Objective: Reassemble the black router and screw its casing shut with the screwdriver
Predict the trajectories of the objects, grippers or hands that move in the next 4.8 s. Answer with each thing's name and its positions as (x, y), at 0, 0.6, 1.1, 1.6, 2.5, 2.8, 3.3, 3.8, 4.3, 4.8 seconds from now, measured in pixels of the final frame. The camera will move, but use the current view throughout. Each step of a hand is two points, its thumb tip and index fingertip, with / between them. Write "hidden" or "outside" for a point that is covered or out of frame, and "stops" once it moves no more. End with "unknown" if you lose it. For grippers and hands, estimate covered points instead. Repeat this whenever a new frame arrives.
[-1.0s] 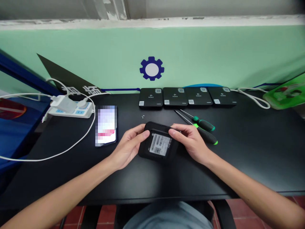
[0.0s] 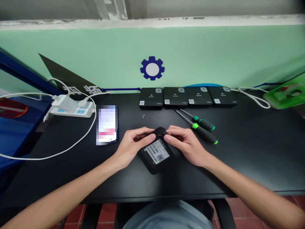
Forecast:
black router with white label: (157, 151) (157, 146) (158, 142) (161, 142) stops
bright green and black screwdriver: (201, 130) (201, 130) (201, 130) (201, 130) (191, 125) (189, 126) (187, 128) (183, 127) (184, 127) (190, 129)
left hand: (156, 136)/(158, 133) (152, 130)/(156, 129) (149, 127)/(152, 125) (161, 162)/(162, 123) (141, 126)/(142, 120) (142, 120)/(142, 116) (145, 119)/(145, 117) (145, 120)/(147, 118) (139, 125)/(143, 124) (134, 131)/(143, 130)
right hand: (165, 136)/(169, 147) (164, 138)/(168, 145) (169, 130)/(173, 141) (170, 129)/(166, 127) (184, 122)/(191, 122) (181, 125)/(182, 118) (179, 129)/(179, 121) (174, 130)/(176, 121) (174, 128)/(176, 120) unknown

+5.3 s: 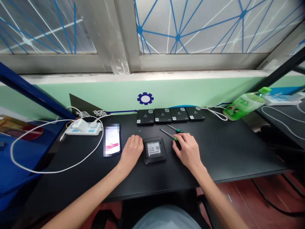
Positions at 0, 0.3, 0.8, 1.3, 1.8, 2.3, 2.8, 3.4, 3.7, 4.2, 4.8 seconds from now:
bright green and black screwdriver: (176, 140) (177, 140) (178, 137) (177, 141) (184, 142) (183, 147) (182, 144) (179, 137) (160, 134) (157, 133) (160, 133)
left hand: (135, 143)/(140, 145) (136, 140)/(141, 145) (140, 130)/(143, 131) (145, 132)/(149, 130) (154, 137)/(153, 136) (156, 140)/(155, 137) (157, 143)/(157, 141) (156, 145)/(157, 137) (159, 145)/(159, 136) (163, 144)/(162, 142) (160, 145)/(161, 142)
right hand: (171, 143)/(173, 136) (175, 145)/(178, 138) (175, 143)/(178, 136) (176, 146)/(178, 138) (186, 145)/(188, 139) (186, 147)/(186, 141) unknown

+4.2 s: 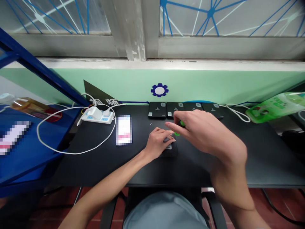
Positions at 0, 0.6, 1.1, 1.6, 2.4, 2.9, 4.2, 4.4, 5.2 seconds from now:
black router with white label: (168, 146) (168, 146) (166, 141) (164, 138) stops
bright green and black screwdriver: (177, 132) (179, 132) (179, 122) (177, 121) (177, 124) (178, 120) stops
left hand: (176, 139)/(175, 137) (173, 141)/(174, 137) (176, 153)/(173, 133) (174, 150)/(171, 131) (175, 150)/(171, 136) (176, 150)/(174, 134) (175, 150)/(175, 136) (175, 150)/(174, 136) (167, 134)/(167, 128)
right hand: (168, 125)/(181, 128) (177, 134)/(185, 133) (175, 123)/(183, 126) (173, 121)/(179, 125) (180, 124)/(183, 127) (182, 124)/(183, 127) (188, 126)/(178, 128) (185, 124)/(182, 129) (185, 125)/(180, 127)

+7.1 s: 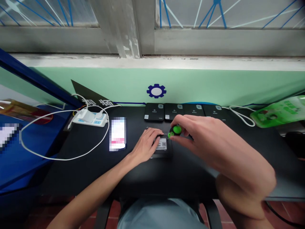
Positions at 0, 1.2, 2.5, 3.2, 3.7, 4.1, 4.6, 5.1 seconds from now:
right hand: (175, 138)/(182, 136) (185, 138)/(176, 140) (179, 136)/(184, 135) (175, 137)/(187, 137) (182, 139)/(180, 142) (179, 137)/(179, 136) (180, 136)/(182, 140) (183, 139)/(182, 144)

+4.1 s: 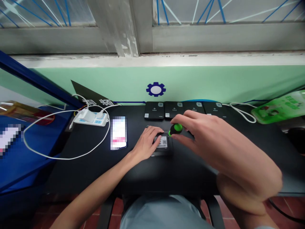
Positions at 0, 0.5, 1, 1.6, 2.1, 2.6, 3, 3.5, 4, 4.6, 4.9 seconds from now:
right hand: (179, 134)/(179, 134) (179, 133)/(182, 137) (183, 136)/(182, 141) (182, 134)/(177, 137) (178, 134)/(185, 136) (182, 135)/(179, 138) (180, 135)/(180, 134) (176, 138)/(185, 134) (183, 137)/(178, 136) (179, 134)/(183, 133) (183, 137)/(175, 133)

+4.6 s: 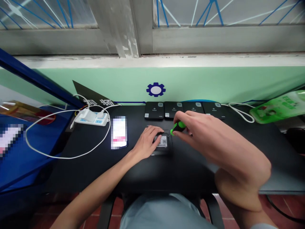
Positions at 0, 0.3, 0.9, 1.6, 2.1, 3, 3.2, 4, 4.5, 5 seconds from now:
left hand: (161, 136)/(164, 133) (159, 135)/(162, 131) (162, 138)/(156, 129) stops
right hand: (179, 133)/(182, 132) (182, 135)/(174, 132) (182, 132)/(176, 130) (180, 131)/(182, 130) (180, 132)/(176, 126) (178, 132)/(180, 130) (182, 132)/(176, 130) (181, 131)/(176, 128) (179, 132)/(186, 131) (179, 133)/(179, 131)

